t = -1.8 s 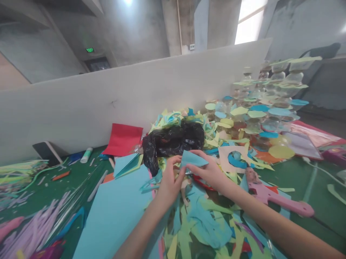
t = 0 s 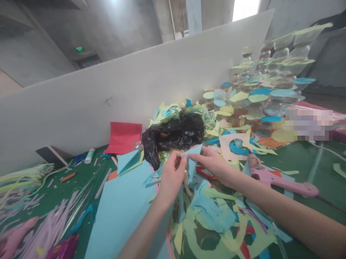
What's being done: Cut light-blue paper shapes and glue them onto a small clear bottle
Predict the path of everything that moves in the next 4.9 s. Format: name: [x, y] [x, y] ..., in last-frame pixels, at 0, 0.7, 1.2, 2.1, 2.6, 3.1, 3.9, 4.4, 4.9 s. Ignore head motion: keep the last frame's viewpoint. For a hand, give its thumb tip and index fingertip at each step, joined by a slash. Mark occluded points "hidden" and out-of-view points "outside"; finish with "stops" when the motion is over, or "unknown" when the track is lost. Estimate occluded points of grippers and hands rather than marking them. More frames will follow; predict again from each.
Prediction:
small light-blue paper piece: [192, 155] [193, 159] [194, 159] [193, 173] [188, 168] [174, 159] [176, 158] [181, 162] [180, 159]
left hand: [186, 156]/[185, 162] [190, 158]/[189, 163] [189, 160]/[189, 163] [191, 158]/[191, 159] [181, 151]/[181, 158] [166, 144]/[165, 150] [174, 147]/[171, 151] [181, 151]/[178, 153] [181, 151]/[178, 155]
right hand: [188, 153]/[189, 157] [191, 157]/[190, 157] [192, 155]/[191, 156] [188, 162]/[191, 170] [185, 161]/[197, 171] [185, 159]/[193, 175] [188, 152]/[191, 169] [191, 160]/[180, 160] [190, 160]/[183, 161]

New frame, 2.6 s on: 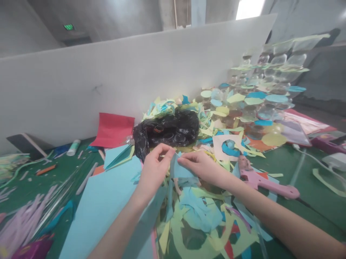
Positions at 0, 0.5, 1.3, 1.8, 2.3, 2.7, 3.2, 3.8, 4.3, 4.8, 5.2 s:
small light-blue paper piece: [180, 167] [166, 157] [168, 156] [173, 160] [172, 157] [172, 154] [174, 153] [174, 152] [176, 151] [179, 150] [183, 154]
left hand: [174, 149]/[173, 156] [158, 140]/[157, 147] [167, 144]/[164, 148] [173, 149]/[170, 151] [174, 149]/[170, 152] [176, 150]/[173, 153] [174, 150]/[175, 152] [178, 152]/[175, 156] [180, 154]/[178, 156] [183, 155]/[179, 158] [187, 159]/[180, 171]
right hand: [177, 160]/[189, 171] [177, 158]/[184, 174] [181, 150]/[183, 168] [183, 158]/[172, 158] [182, 158]/[174, 160] [178, 157]/[178, 162] [178, 155]/[180, 159] [178, 155]/[180, 157] [179, 151]/[181, 157] [181, 149]/[184, 157] [184, 148]/[187, 156]

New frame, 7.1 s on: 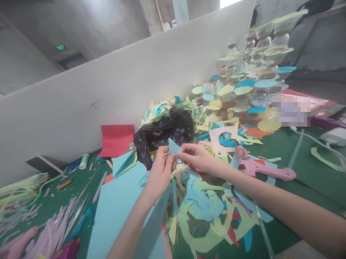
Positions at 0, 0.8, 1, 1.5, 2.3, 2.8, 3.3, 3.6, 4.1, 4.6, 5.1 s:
small light-blue paper piece: [174, 147] [172, 155] [172, 164] [173, 171] [176, 170] [176, 170] [163, 162] [157, 161] [146, 160] [149, 161] [153, 162]
red and yellow handled scissors: [188, 160] [188, 160] [188, 160] [188, 160] [188, 160] [188, 160] [188, 158] [186, 157] [187, 153] [187, 167] [185, 173]
left hand: [174, 153]/[173, 153] [175, 159]/[173, 159] [173, 166]/[172, 168] [171, 173]/[172, 179] [174, 174]/[175, 178] [178, 176]/[175, 186] [166, 169]/[165, 180] [160, 168]/[160, 176] [149, 166]/[148, 171] [156, 167]/[157, 172] [159, 169]/[164, 176]
right hand: [175, 154]/[182, 160] [177, 160]/[181, 171] [179, 164]/[182, 173] [180, 171]/[182, 175] [181, 170]/[183, 175] [181, 171]/[188, 181] [200, 163]/[201, 160] [196, 160]/[197, 160] [186, 166]/[193, 162] [183, 178]/[198, 174] [183, 187]/[197, 182]

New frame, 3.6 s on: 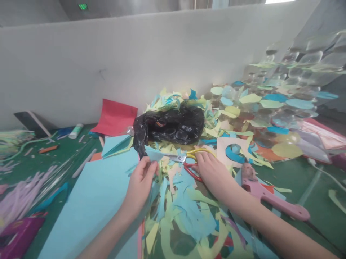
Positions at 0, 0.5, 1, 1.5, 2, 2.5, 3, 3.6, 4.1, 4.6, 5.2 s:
small light-blue paper piece: [154, 154] [142, 150] [145, 151] [149, 153] [150, 156] [150, 158] [150, 160] [154, 164] [155, 163] stops
red and yellow handled scissors: [185, 158] [189, 155] [185, 170] [181, 176] [180, 177] [180, 177] [179, 177] [179, 179] [179, 178] stops
left hand: [156, 162]/[153, 171] [144, 157]/[141, 162] [152, 160]/[150, 166] [155, 164]/[158, 172] [154, 166]/[156, 177] [156, 166]/[157, 178] [156, 168]/[156, 180] [160, 172]/[159, 182] [159, 169]/[159, 175] [157, 170]/[159, 179] [155, 167]/[156, 174]
right hand: [195, 165]/[197, 164] [184, 168]/[192, 166] [178, 181]/[195, 181] [176, 192]/[192, 189] [177, 195]/[189, 188] [176, 197]/[190, 189] [176, 197]/[191, 190] [176, 197]/[189, 189] [175, 194]/[190, 189] stops

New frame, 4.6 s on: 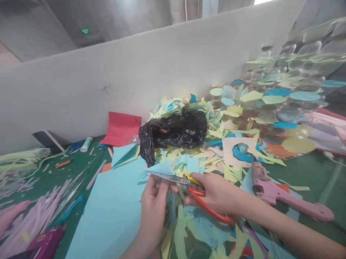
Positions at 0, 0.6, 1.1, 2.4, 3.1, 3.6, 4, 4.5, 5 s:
small light-blue paper piece: [162, 169] [162, 168] [163, 168] [168, 168] [184, 168] [172, 164] [178, 154] [180, 155] [192, 160]
red and yellow handled scissors: [187, 182] [187, 180] [188, 180] [188, 181] [213, 149] [202, 153] [195, 163] [192, 172] [192, 172]
left hand: [165, 176]/[168, 185] [163, 174]/[165, 180] [165, 174]/[166, 178] [175, 179]/[172, 186] [186, 169]/[188, 163] [174, 165]/[177, 165] [173, 161]/[174, 157] [176, 161]/[177, 155] [188, 170]/[187, 160]
right hand: [184, 201]/[198, 193] [183, 199]/[200, 192] [183, 203]/[199, 194] [181, 200]/[200, 192] [198, 159]/[210, 169] [196, 160]/[206, 166] [200, 170]/[202, 166] [199, 168]/[199, 166] [193, 164]/[202, 177]

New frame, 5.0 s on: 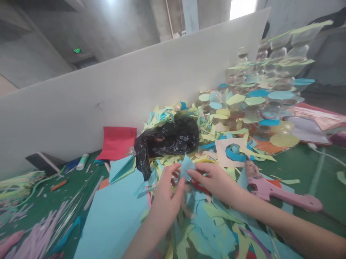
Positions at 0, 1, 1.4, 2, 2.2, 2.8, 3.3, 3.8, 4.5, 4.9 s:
small light-blue paper piece: [187, 168] [179, 181] [185, 184] [193, 165] [189, 173] [185, 180] [188, 172] [189, 172] [189, 171] [189, 169]
small clear bottle: hidden hidden hidden hidden hidden hidden [157, 136] [162, 138] [172, 136] [169, 177]
left hand: [183, 178]/[182, 167] [179, 181]/[184, 170] [186, 182]/[178, 168] [173, 168]/[173, 181] [163, 154]/[165, 157] [158, 141]/[160, 140] [155, 139]/[155, 140] [165, 137]/[163, 143] [173, 143]/[171, 146] [170, 184]/[168, 190]
right hand: [188, 171]/[198, 183] [185, 191]/[192, 182] [187, 176]/[189, 176] [193, 161]/[192, 163] [190, 168]/[188, 162] [188, 178]/[185, 171] [188, 171]/[187, 165] [188, 169]/[186, 166] [190, 169]/[188, 171] [192, 166]/[189, 168]

